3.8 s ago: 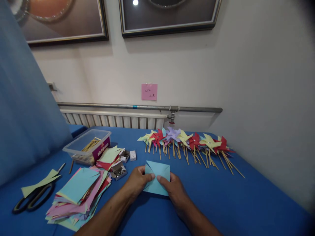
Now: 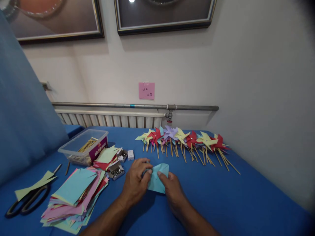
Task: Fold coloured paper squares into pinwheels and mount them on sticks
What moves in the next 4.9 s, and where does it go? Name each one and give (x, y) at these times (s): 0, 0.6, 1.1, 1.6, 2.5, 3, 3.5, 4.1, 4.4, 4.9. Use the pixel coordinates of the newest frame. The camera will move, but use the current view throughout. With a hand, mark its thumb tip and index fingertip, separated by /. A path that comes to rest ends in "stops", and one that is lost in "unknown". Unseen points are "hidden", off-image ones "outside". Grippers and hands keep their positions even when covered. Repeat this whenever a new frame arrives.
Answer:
light blue pinwheel paper: (157, 178) (154, 179) (153, 180) (153, 180) (154, 179) (153, 180) (152, 185) (153, 177) stops
left hand: (149, 170)/(154, 169) (152, 172)/(148, 163) (153, 174)/(150, 168) (154, 172)/(150, 164) (155, 175)/(151, 166) (151, 176)/(150, 167) (151, 183)/(155, 173) (157, 177)/(154, 167) (155, 175)/(152, 169) (156, 176)/(153, 170)
right hand: (156, 169)/(154, 174) (154, 171)/(151, 176) (152, 172)/(150, 176) (152, 173)/(151, 175) (153, 172)/(152, 173) (157, 169)/(158, 164) (155, 181)/(151, 169) (155, 173)/(158, 168) (153, 174)/(156, 172) (153, 173)/(157, 178)

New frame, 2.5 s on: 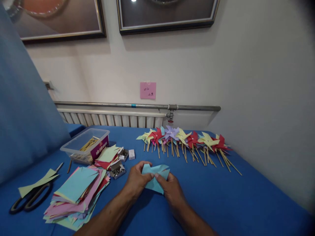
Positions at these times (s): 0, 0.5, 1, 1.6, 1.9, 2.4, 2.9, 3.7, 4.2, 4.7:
light blue pinwheel paper: (155, 178) (154, 180) (153, 185) (155, 176) (154, 176) (155, 177) (155, 178) (154, 180) (155, 179) (157, 179)
left hand: (156, 175)/(152, 166) (152, 176)/(151, 166) (152, 183)/(156, 173) (158, 176)/(155, 167) (156, 175)/(153, 168) (157, 176)/(154, 170) (159, 177)/(155, 170) (148, 167)/(149, 167) (147, 166)/(151, 167) (148, 167)/(152, 170)
right hand: (154, 171)/(153, 173) (158, 168)/(159, 163) (156, 181)/(152, 168) (156, 172)/(159, 167) (154, 174)/(157, 171) (154, 173)/(158, 177) (154, 173)/(157, 178) (153, 175)/(159, 181) (155, 172)/(159, 179) (156, 171)/(160, 179)

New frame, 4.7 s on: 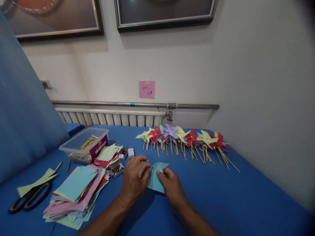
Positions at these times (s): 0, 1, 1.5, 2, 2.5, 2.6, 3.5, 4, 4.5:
left hand: (147, 165)/(151, 167) (153, 170)/(156, 174) (148, 164)/(147, 160) (157, 173)/(151, 164) (157, 171)/(150, 164) (157, 172)/(151, 164) (151, 173)/(150, 165) (151, 179)/(156, 171) (155, 172)/(152, 167)
right hand: (155, 169)/(160, 177) (155, 168)/(159, 176) (156, 169)/(159, 176) (153, 170)/(156, 176) (152, 170)/(154, 175) (152, 170)/(154, 175) (156, 167)/(156, 166) (154, 178)/(151, 171) (155, 174)/(156, 170)

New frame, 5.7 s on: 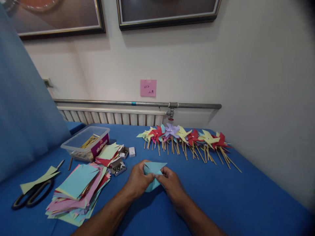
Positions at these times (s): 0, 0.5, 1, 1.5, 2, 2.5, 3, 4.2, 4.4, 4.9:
left hand: (154, 174)/(154, 169) (150, 163)/(149, 164) (149, 163)/(151, 165) (151, 167)/(154, 170) (153, 170)/(157, 173) (151, 172)/(158, 173) (150, 173)/(159, 172) (157, 174)/(152, 165) stops

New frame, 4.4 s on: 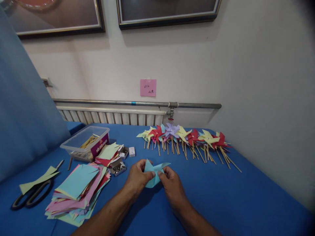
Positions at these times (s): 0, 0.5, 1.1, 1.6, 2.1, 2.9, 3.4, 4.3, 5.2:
light blue pinwheel paper: (156, 173) (155, 174) (156, 175) (155, 175) (152, 176) (154, 176) (156, 169) (156, 171) (160, 169)
left hand: (156, 174)/(152, 165) (157, 174)/(152, 166) (156, 176)/(153, 167) (154, 175)/(152, 168) (150, 176)/(151, 168) (153, 178)/(155, 170) (162, 174)/(158, 165) (148, 161)/(148, 163) (154, 170)/(159, 174)
right hand: (156, 170)/(157, 174) (154, 172)/(156, 175) (154, 170)/(155, 174) (153, 170)/(154, 175) (158, 166)/(159, 162) (155, 176)/(153, 167) (159, 169)/(160, 164) stops

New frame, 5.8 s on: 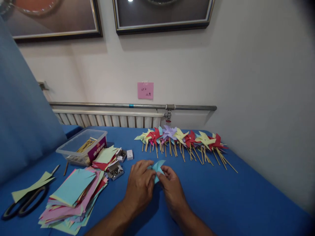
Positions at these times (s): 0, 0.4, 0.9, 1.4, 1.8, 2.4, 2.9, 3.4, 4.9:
light blue pinwheel paper: (157, 170) (158, 172) (153, 174) (152, 177) (151, 177) (153, 177) (154, 175) stops
left hand: (150, 174)/(157, 175) (150, 174)/(156, 173) (156, 174)/(150, 164) (154, 175)/(149, 166) (154, 176)/(151, 166) (123, 161)/(124, 166) (116, 169)/(116, 172) (121, 169)/(121, 171) (120, 169)/(121, 171)
right hand: (155, 170)/(157, 168) (156, 171)/(159, 168) (154, 173)/(157, 169) (150, 176)/(154, 171) (150, 177)/(154, 176) (154, 175)/(153, 175) (155, 173)/(154, 173) stops

